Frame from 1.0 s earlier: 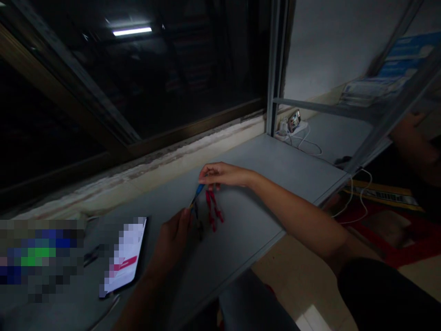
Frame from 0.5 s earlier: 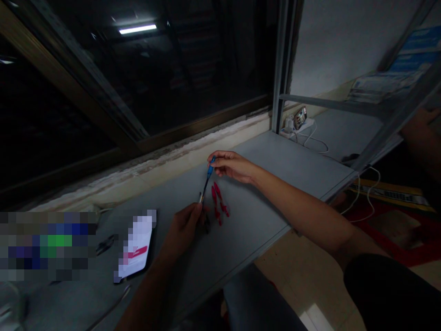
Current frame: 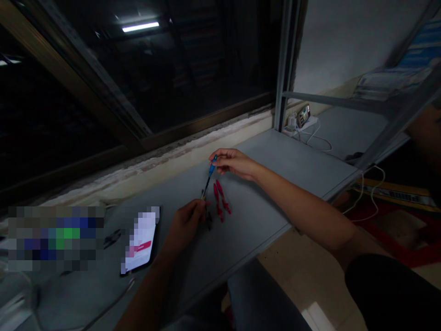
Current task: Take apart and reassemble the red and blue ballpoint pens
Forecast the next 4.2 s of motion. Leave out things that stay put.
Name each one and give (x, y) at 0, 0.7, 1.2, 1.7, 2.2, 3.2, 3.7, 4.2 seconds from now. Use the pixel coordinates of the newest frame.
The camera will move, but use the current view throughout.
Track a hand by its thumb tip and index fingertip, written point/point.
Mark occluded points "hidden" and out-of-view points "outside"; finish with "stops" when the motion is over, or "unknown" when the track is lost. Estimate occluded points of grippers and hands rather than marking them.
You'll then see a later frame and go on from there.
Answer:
blue ballpoint pen: (206, 188) (206, 196) (203, 198) (215, 196) (216, 200) (218, 199) (225, 202) (225, 202)
black ballpoint pen: (208, 217) (208, 217) (208, 217) (208, 217) (208, 217) (208, 217) (206, 208) (207, 196)
left hand: (205, 202)/(209, 211) (205, 202)/(205, 215) (204, 203)/(205, 214) (221, 218)/(218, 199) (227, 225)/(225, 220) (225, 221)/(231, 216) (209, 212)/(202, 218) (207, 205)/(206, 205)
right hand: (212, 166)/(210, 161) (206, 173)/(222, 182) (207, 183)/(218, 184) (204, 177)/(221, 182) (202, 186)/(221, 189) (204, 186)/(223, 189) (214, 173)/(232, 185) (197, 184)/(219, 194)

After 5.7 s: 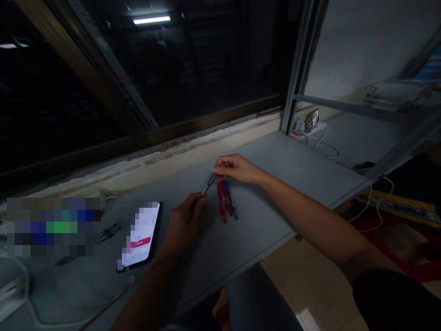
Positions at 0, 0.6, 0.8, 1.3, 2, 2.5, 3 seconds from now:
black ballpoint pen: (207, 188) (208, 188) (206, 190) (206, 193) (205, 195) (217, 202) (212, 205)
left hand: (205, 199)/(206, 196) (204, 199)/(209, 198) (203, 198)/(209, 199) (204, 200)/(209, 202) (204, 199)/(208, 202) (228, 224)/(227, 213) (228, 243)/(222, 230)
right hand: (211, 174)/(214, 173) (220, 162)/(217, 148) (222, 157)/(221, 143) (211, 175)/(220, 175) (213, 178)/(223, 181) (208, 178)/(224, 185) (205, 184)/(223, 192)

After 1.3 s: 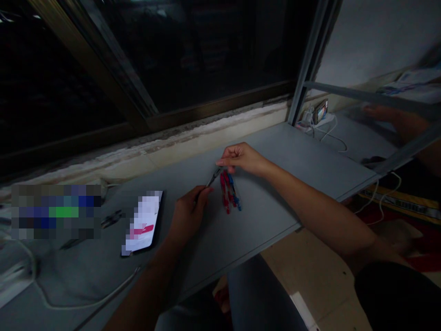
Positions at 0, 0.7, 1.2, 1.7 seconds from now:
black ballpoint pen: (210, 183) (209, 185) (221, 192) (217, 196)
left hand: (208, 190)/(212, 192) (207, 189)/(211, 192) (232, 214)/(231, 203) (233, 233)/(226, 220)
right hand: (215, 165)/(224, 164) (217, 168)/(227, 171) (212, 167)/(228, 176) (208, 174)/(226, 182)

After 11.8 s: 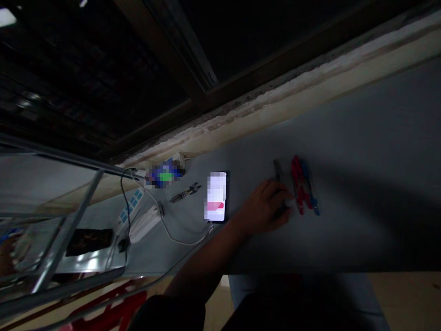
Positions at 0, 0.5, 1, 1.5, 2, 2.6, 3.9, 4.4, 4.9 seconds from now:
blue ballpoint pen: (310, 188) (310, 188) (310, 188) (303, 182) (302, 194) (301, 180) (292, 189) (287, 184) (288, 188)
red ballpoint pen: (304, 183) (304, 183) (304, 183) (279, 173) (284, 177) (294, 196) stops
left hand: (291, 212)/(293, 200) (290, 209)/(294, 198) (297, 214)/(302, 206) (293, 210)/(295, 194) (292, 207)/(291, 195) (294, 209)/(294, 209) (288, 190)/(287, 203) (283, 189)/(277, 191) (279, 186)/(290, 202)

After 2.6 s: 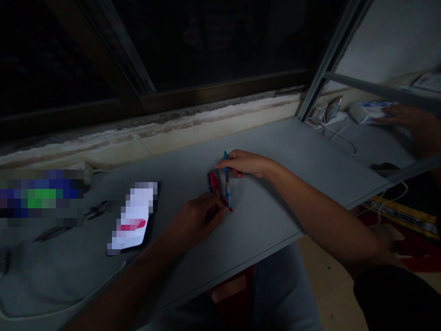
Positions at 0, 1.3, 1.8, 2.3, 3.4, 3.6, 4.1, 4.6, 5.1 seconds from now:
blue ballpoint pen: (227, 181) (216, 183) (215, 183) (211, 182) (213, 174) (216, 172) (212, 173) (213, 171) (212, 178)
left hand: (225, 213)/(226, 214) (216, 189)/(218, 206) (215, 194)/(212, 200) (208, 186)/(222, 206) (205, 186)/(210, 198) (205, 187)/(211, 195) (208, 187)/(211, 194) stops
right hand: (213, 170)/(230, 171) (206, 165)/(228, 171) (209, 164)/(224, 172) (212, 172)/(221, 171) (225, 158)/(222, 150) (224, 149)/(222, 143) (225, 144)/(225, 135) (226, 139)/(228, 130) (213, 156)/(229, 161)

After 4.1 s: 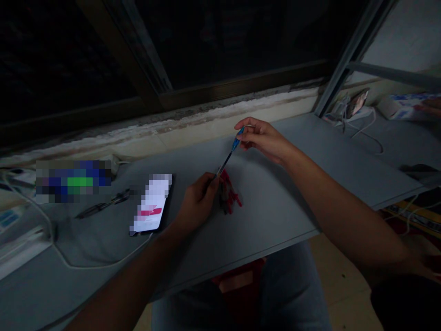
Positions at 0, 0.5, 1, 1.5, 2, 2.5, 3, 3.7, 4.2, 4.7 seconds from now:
blue ballpoint pen: (223, 165) (224, 163) (221, 170) (221, 169) (223, 171) (237, 183) (236, 183) (235, 180) (241, 180) (247, 182)
left hand: (219, 180)/(221, 186) (219, 179)/(222, 185) (220, 178)/(222, 185) (219, 177)/(222, 180) (219, 179)/(221, 181) (246, 213)/(245, 198) (248, 218)/(243, 209) (248, 215)/(244, 207) (238, 202)/(242, 193) (234, 192)/(230, 187)
right hand: (237, 138)/(237, 129) (238, 133)/(239, 124) (224, 149)/(240, 155) (229, 149)/(235, 151) (228, 149)/(245, 160) (225, 154)/(240, 163) (224, 176)/(242, 176) (221, 184)/(238, 187) (227, 180)/(245, 181) (233, 162)/(245, 167)

